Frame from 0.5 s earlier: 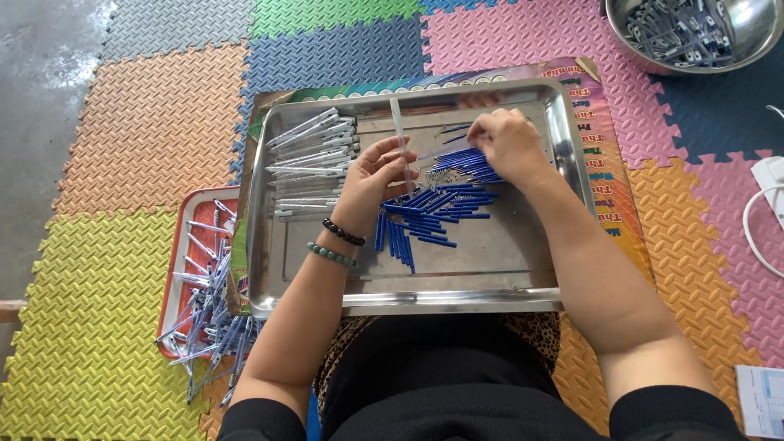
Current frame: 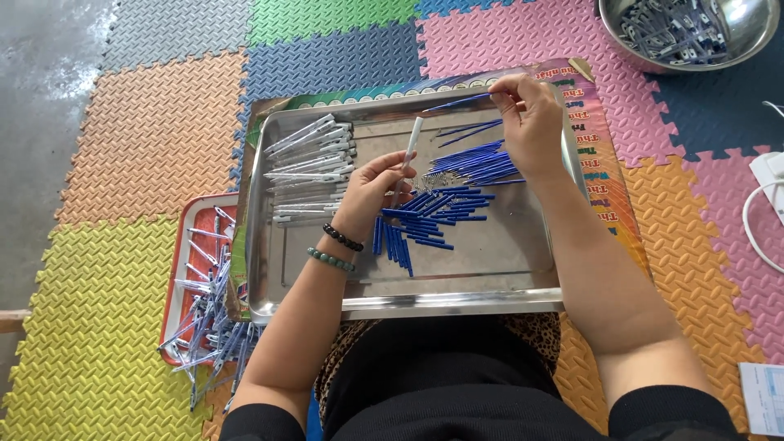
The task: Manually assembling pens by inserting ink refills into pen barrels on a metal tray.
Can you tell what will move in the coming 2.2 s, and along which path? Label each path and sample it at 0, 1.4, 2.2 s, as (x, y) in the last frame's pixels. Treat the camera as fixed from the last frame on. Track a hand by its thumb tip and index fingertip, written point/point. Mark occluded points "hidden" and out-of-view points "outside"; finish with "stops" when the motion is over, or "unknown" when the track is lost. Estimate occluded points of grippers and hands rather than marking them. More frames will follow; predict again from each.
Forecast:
translucent white pen barrel: (408, 156) (414, 168) (384, 155)
blue ink refill: (461, 102) (446, 135) (383, 165)
left hand: (401, 172)/(412, 155) (400, 180)/(413, 164) (377, 160)/(387, 143)
right hand: (493, 95)/(491, 91) (470, 114)/(458, 106) (404, 217)/(408, 208)

